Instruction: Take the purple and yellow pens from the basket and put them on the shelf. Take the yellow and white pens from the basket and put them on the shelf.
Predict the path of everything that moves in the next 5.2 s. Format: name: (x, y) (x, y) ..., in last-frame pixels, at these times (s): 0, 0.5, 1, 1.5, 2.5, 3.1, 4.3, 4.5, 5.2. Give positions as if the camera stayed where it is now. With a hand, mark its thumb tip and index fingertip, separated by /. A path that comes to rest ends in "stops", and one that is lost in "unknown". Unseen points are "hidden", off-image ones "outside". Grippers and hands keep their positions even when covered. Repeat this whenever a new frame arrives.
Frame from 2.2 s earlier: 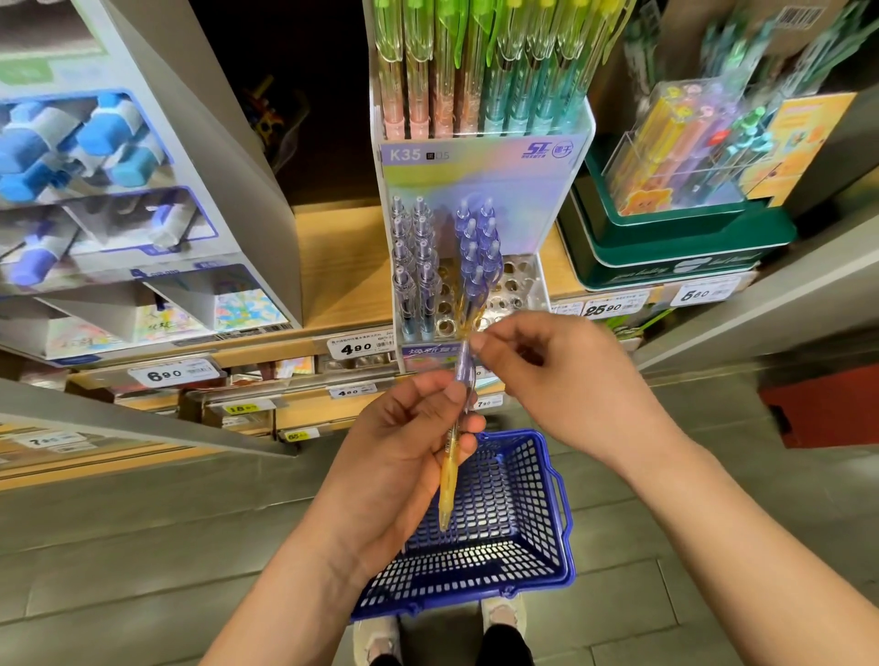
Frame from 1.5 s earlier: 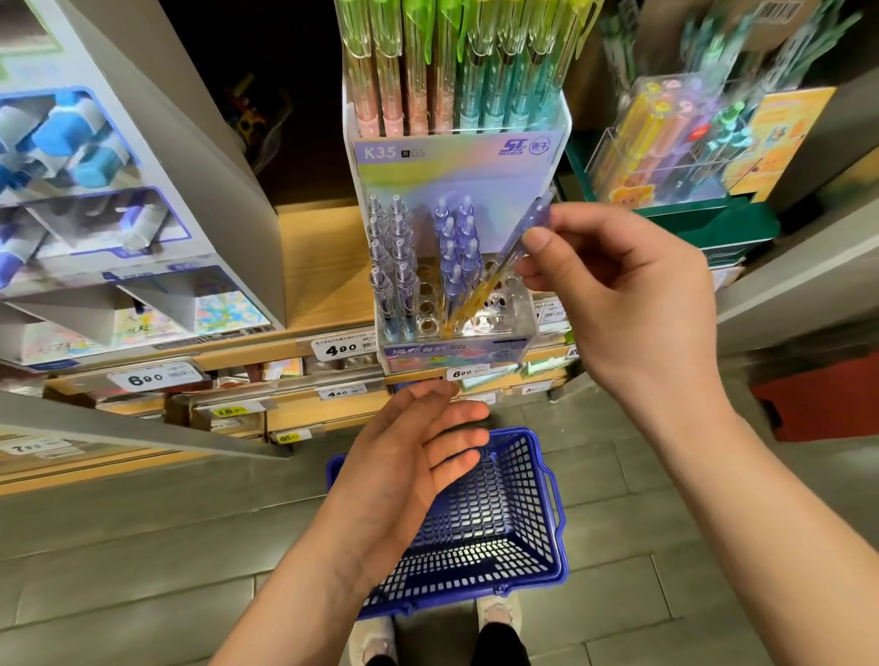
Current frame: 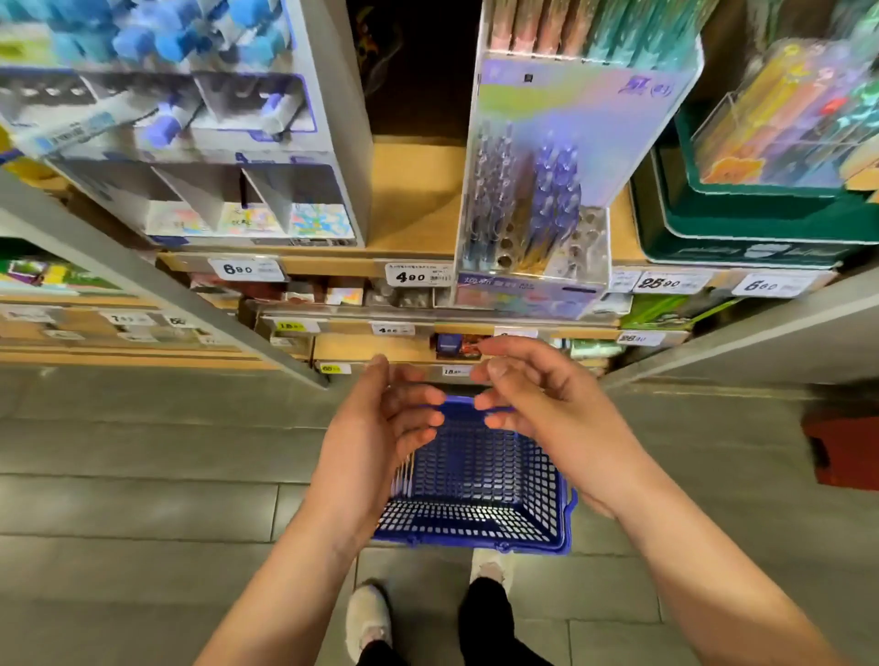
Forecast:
bunch of yellow and white pens: (402, 477) (402, 477) (402, 477) (402, 477) (402, 477) (402, 477) (380, 484) stops
left hand: (379, 361)/(421, 385) (372, 474)/(386, 481) (390, 451)/(399, 458) (388, 454)/(398, 462) (398, 472)/(401, 472) (383, 469)/(389, 470) (388, 474)/(394, 474) stops
right hand: (493, 379)/(475, 357) (419, 473)/(417, 467) (413, 462)/(415, 451) (404, 459)/(407, 447) (404, 463)/(407, 450) (405, 455)/(403, 446) (397, 447)/(395, 441) (395, 453)/(390, 451) (410, 454)/(417, 446)

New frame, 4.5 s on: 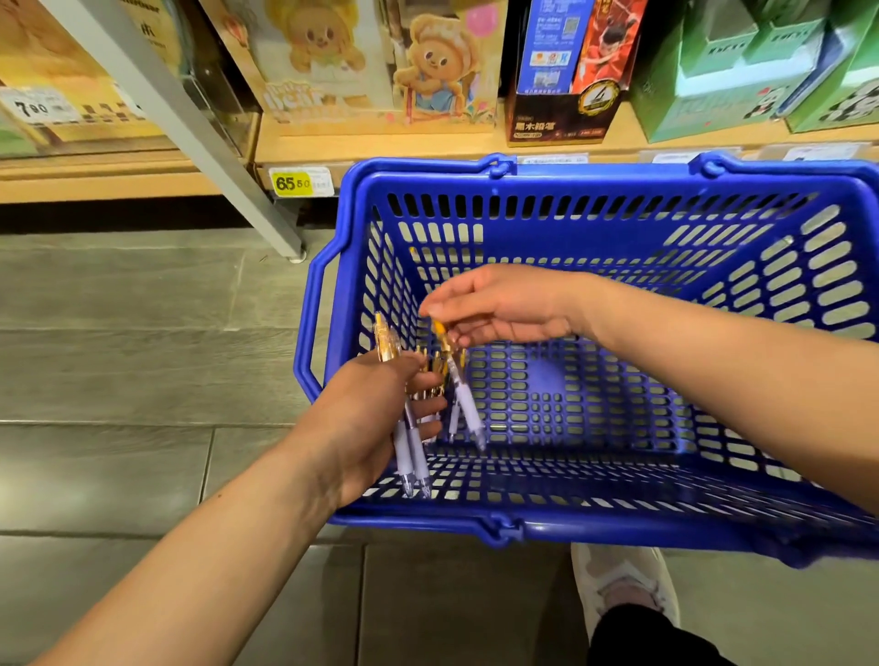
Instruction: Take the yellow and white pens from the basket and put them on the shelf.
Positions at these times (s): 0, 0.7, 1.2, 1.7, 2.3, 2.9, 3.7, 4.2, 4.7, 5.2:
bunch of yellow and white pens: (404, 408) (399, 410) (403, 398) (395, 397) (385, 399) (407, 392) (387, 395) (391, 392) stops
left hand: (419, 355)/(435, 360) (418, 353)/(427, 361) (425, 347)/(435, 354) (411, 330)/(424, 350) (418, 336)/(417, 350) (427, 334)/(449, 344) (413, 318)/(423, 343) (416, 319)/(427, 342) (417, 321)/(422, 343) (416, 329)/(432, 345)
right hand: (432, 316)/(420, 317) (457, 361)/(470, 350) (454, 313)/(443, 306) (429, 330)/(428, 337) (434, 363)/(445, 352) (428, 303)/(421, 311) (440, 361)/(446, 369) (446, 371)/(448, 357) (433, 372)/(437, 350) (435, 279)/(429, 284)

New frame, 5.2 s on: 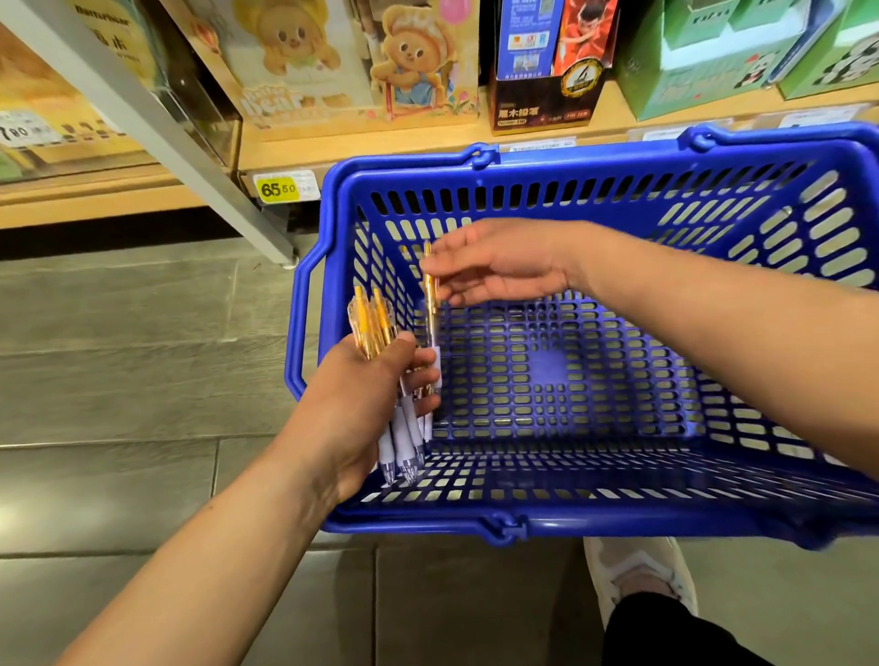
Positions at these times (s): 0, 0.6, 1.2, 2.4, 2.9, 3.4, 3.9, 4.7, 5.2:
bunch of yellow and white pens: (390, 387) (386, 383) (368, 386) (385, 379) (380, 377) (404, 338) (499, 335) hidden hidden
left hand: (408, 329)/(425, 344) (423, 326)/(423, 342) (406, 341)/(416, 359) (425, 331)/(423, 343) (417, 326)/(415, 338) (445, 288)/(454, 305) (578, 214)/(610, 248) unknown
right hand: (425, 275)/(419, 281) (401, 280)/(388, 300) (424, 358)/(424, 344) (429, 366)/(432, 351) (416, 372)/(415, 358) (427, 333)/(428, 333) (712, 107)/(637, 132) unknown

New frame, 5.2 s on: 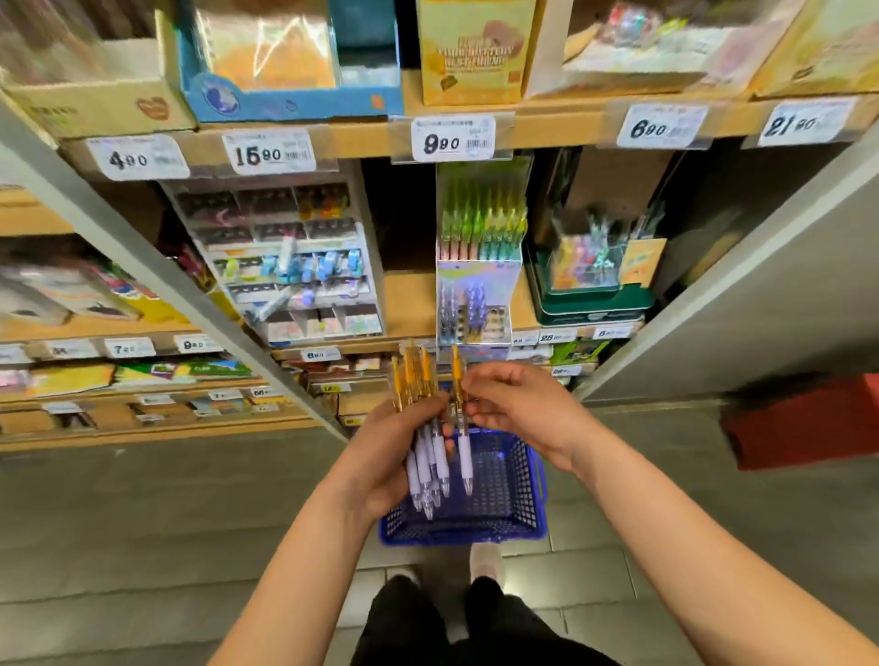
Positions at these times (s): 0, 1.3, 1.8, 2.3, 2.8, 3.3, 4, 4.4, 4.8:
bunch of yellow and white pens: (422, 428) (466, 396) (479, 381) (482, 390) (483, 393) (485, 383) (481, 389) stops
yellow and white pen: (461, 419) (498, 295) stops
yellow and white pen: hidden hidden (491, 375) (530, 294) (511, 292) (507, 296) (507, 296) hidden hidden
yellow and white pen: hidden hidden hidden hidden hidden (499, 378) (519, 291) (503, 294) (505, 293)
left hand: (449, 400)/(457, 402) (487, 379)/(489, 382) (497, 364)/(502, 370) (496, 371)/(501, 374) (499, 375)/(502, 376) (500, 366)/(509, 363) (497, 369)/(504, 371) stops
right hand: (463, 386)/(458, 383) (502, 296)/(503, 294) (491, 336)/(492, 341) (543, 285)/(547, 281) (514, 287)/(518, 280) (499, 331)/(501, 339) (531, 279)/(535, 273) (509, 285)/(516, 277) (510, 285)/(514, 278)

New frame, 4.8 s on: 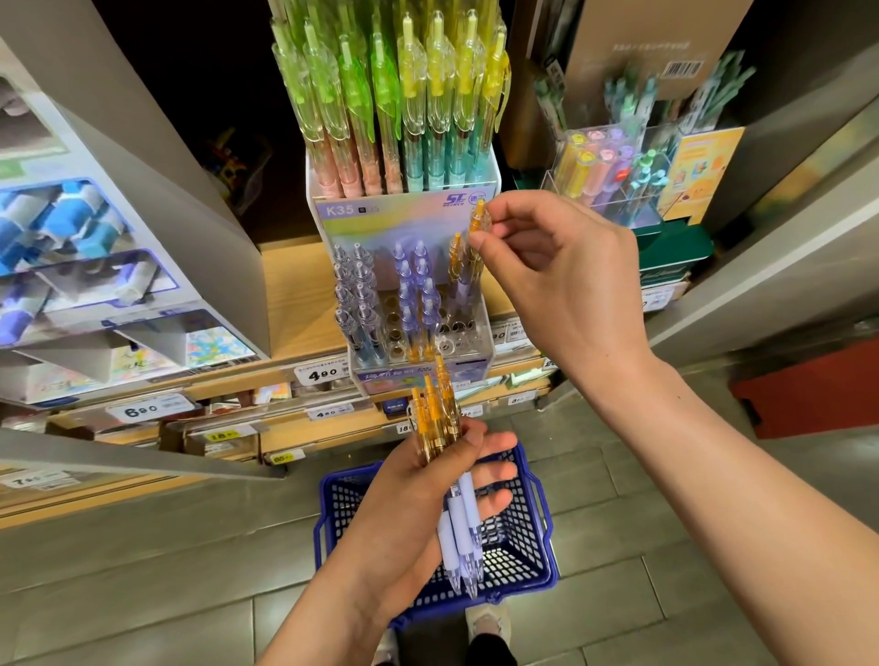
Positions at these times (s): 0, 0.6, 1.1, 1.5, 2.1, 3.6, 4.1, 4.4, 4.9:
bunch of yellow and white pens: (449, 477) (449, 470) (451, 471) (442, 474) (444, 482) (436, 469) (435, 475) (432, 472) (434, 466)
yellow and white pen: (471, 257) (460, 278) hidden hidden hidden hidden hidden hidden hidden
yellow and white pen: hidden hidden (463, 445) (482, 386) (514, 240) (477, 279) hidden hidden hidden
yellow and white pen: hidden hidden hidden hidden hidden (470, 408) (515, 261) (472, 289) (461, 293)
right hand: (480, 236)/(488, 220) (460, 334)/(471, 350) (460, 401)/(464, 404) (503, 324)/(494, 336) (537, 225)/(543, 206) (486, 376)/(466, 359) (528, 258)/(537, 239) (480, 285)/(487, 262) (446, 369)/(443, 365)

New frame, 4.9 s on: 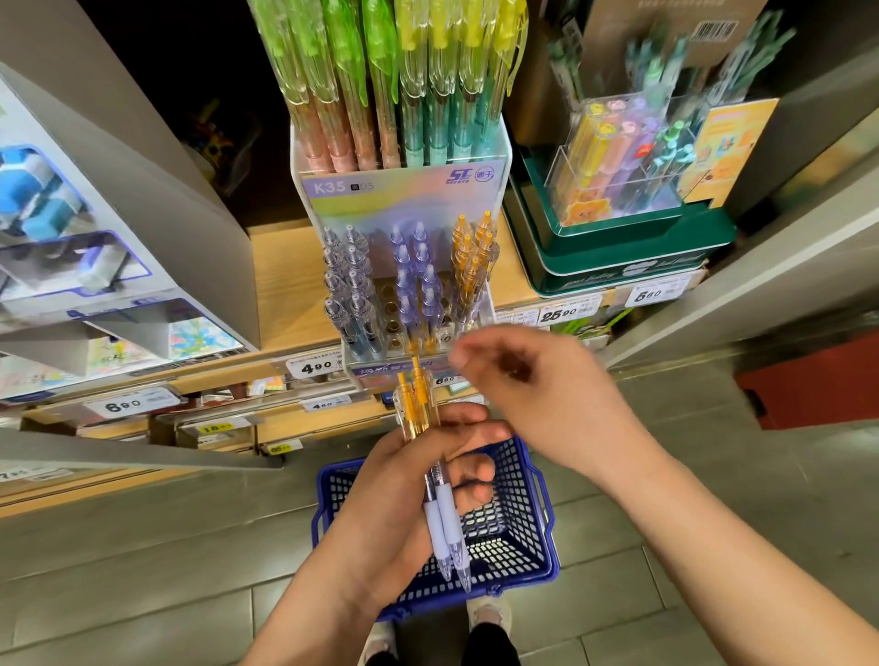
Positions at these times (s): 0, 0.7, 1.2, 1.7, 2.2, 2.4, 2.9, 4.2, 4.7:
yellow and white pen: hidden (451, 460) (556, 267) (491, 274) (487, 286) hidden hidden hidden hidden
yellow and white pen: hidden hidden hidden hidden hidden (460, 473) (521, 278) (473, 299) hidden
yellow and white pen: hidden hidden hidden hidden hidden hidden (432, 475) (472, 426) (557, 256)
left hand: (481, 441)/(492, 427) (474, 434)/(489, 416) (466, 415)/(487, 419) (463, 428)/(471, 418) (468, 420)/(472, 421) (475, 426)/(488, 418) (447, 402)/(464, 415) (471, 409)/(483, 397) (479, 412)/(481, 407)
right hand: (447, 365)/(444, 361) (425, 412)/(431, 390) (578, 245)/(592, 222) (503, 265)/(519, 231) (483, 350)/(483, 348) (461, 405)/(457, 401) (557, 258)/(553, 247) (484, 391)/(480, 374) (577, 249)/(583, 232)

